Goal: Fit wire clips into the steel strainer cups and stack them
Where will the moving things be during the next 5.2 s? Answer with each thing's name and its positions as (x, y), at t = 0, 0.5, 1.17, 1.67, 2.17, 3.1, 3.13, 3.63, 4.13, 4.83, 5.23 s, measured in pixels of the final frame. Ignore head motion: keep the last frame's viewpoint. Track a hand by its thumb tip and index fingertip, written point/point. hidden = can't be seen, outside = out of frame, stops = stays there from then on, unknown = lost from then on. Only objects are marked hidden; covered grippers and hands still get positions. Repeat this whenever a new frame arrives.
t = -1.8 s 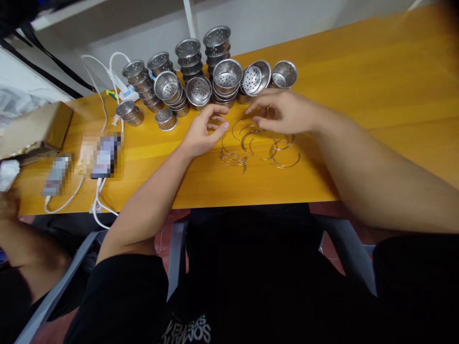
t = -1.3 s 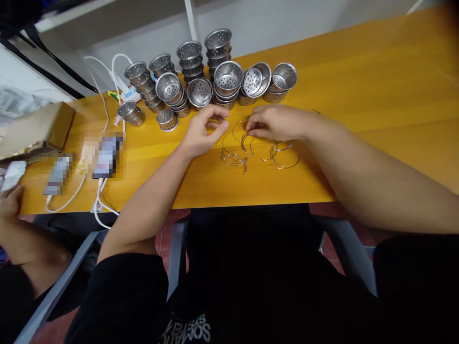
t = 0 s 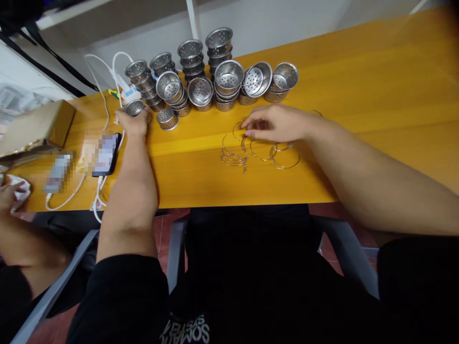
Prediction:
steel strainer cup: hidden (135, 108) (134, 105) (129, 103) (119, 99) (226, 130) (226, 129) (226, 132) (221, 117) (218, 116) (217, 113)
curved wire clip: hidden hidden (254, 140) (259, 145) (252, 137) (244, 115) (244, 115) (237, 117) (241, 112) (247, 106) (248, 105)
right hand: (243, 136)/(239, 133) (244, 136)/(238, 133) (265, 137)/(263, 137) (267, 143)/(270, 138) (263, 136)/(261, 132) (237, 116)/(242, 115) (236, 117)/(242, 115) (230, 121)/(236, 119) unknown

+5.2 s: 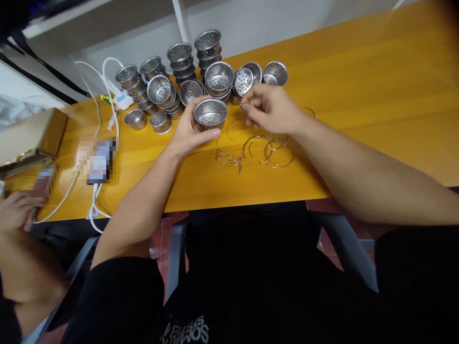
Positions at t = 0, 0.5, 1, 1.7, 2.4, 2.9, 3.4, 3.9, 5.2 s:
steel strainer cup: (210, 115) (211, 116) (211, 119) (218, 122) (221, 124) (214, 122) (217, 123) (215, 121) (293, 47)
curved wire clip: (240, 106) (240, 106) (239, 104) (228, 113) (225, 116) (224, 121) (224, 122) (222, 118) hidden
left hand: (216, 139)/(213, 99) (215, 143)/(213, 105) (216, 144)/(214, 107) (227, 144)/(217, 110) (233, 144)/(220, 112) (223, 137)/(222, 117) (227, 143)/(221, 111) (224, 142)/(217, 110) (217, 133)/(213, 106)
right hand: (227, 111)/(241, 109) (228, 112)/(241, 109) (231, 111)/(242, 108) (216, 116)/(231, 117) (217, 121)/(226, 117) (223, 131)/(227, 123) (222, 135)/(230, 124) (218, 128)/(224, 115) (291, 68)/(292, 55)

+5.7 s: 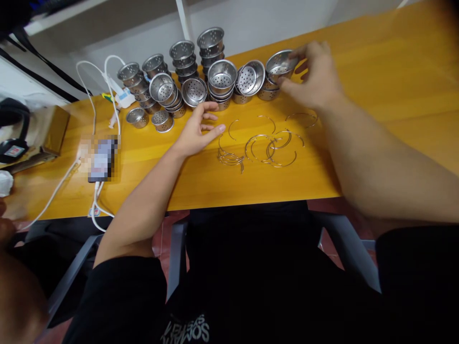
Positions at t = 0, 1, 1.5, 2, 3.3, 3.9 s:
steel strainer cup: (138, 118) (138, 118) hidden hidden (206, 114) (203, 110)
left hand: (218, 131)/(217, 108) (190, 98)/(184, 73) unknown
right hand: (280, 84)/(285, 60) (239, 116)/(248, 118) (239, 113)/(252, 116) (238, 116)/(249, 118) (241, 143)/(241, 144) (236, 134)/(232, 133)

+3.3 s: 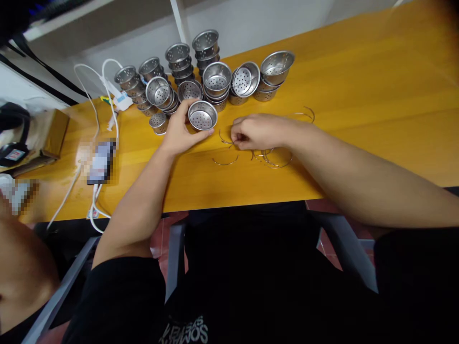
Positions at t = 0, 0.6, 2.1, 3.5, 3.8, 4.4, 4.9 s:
steel strainer cup: (202, 116) (199, 113) (207, 118) (208, 114) (212, 117) (220, 122) (220, 123)
curved wire clip: (231, 140) (230, 132) (231, 105) (229, 104) (225, 109) (226, 114) (226, 115)
left hand: (211, 137)/(200, 102) (208, 135)/(197, 99) (220, 138)/(208, 105) (217, 134)/(208, 100) (222, 137)/(212, 103) (228, 149)/(218, 107) (229, 148)/(219, 108)
right hand: (239, 144)/(238, 145) (233, 135)/(229, 134) (220, 112)/(221, 106) (223, 107)/(232, 111) (220, 111)/(223, 111) (213, 116)/(231, 114) (214, 119)/(229, 116)

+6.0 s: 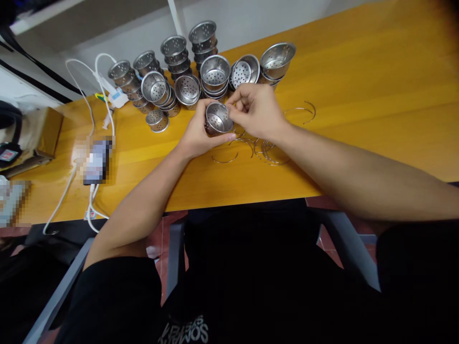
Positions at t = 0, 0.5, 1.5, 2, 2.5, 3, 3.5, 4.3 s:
steel strainer cup: (219, 118) (212, 116) (214, 118) (210, 114) (211, 115) (248, 51) (280, 39) (280, 45)
left hand: (230, 144)/(218, 105) (220, 139)/(218, 108) (224, 139)/(218, 107) (220, 136)/(210, 102) (220, 137)/(212, 102) (216, 127)/(210, 99) (218, 126)/(212, 104) (217, 128)/(214, 107)
right hand: (211, 113)/(229, 111) (214, 129)/(226, 118) (207, 128)/(226, 116) (220, 127)/(221, 117) (220, 131)/(216, 119) (253, 80)/(251, 66) (289, 57)/(281, 44) (290, 64)/(290, 35)

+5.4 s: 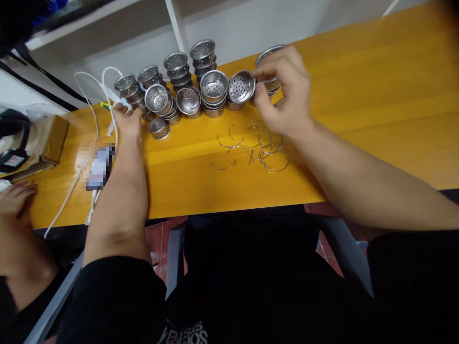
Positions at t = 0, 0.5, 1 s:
tall stack of steel strainer cups: (133, 95) (131, 94) (86, 58)
left hand: (131, 114)/(120, 104) (149, 106)/(130, 97) (119, 79)/(80, 66)

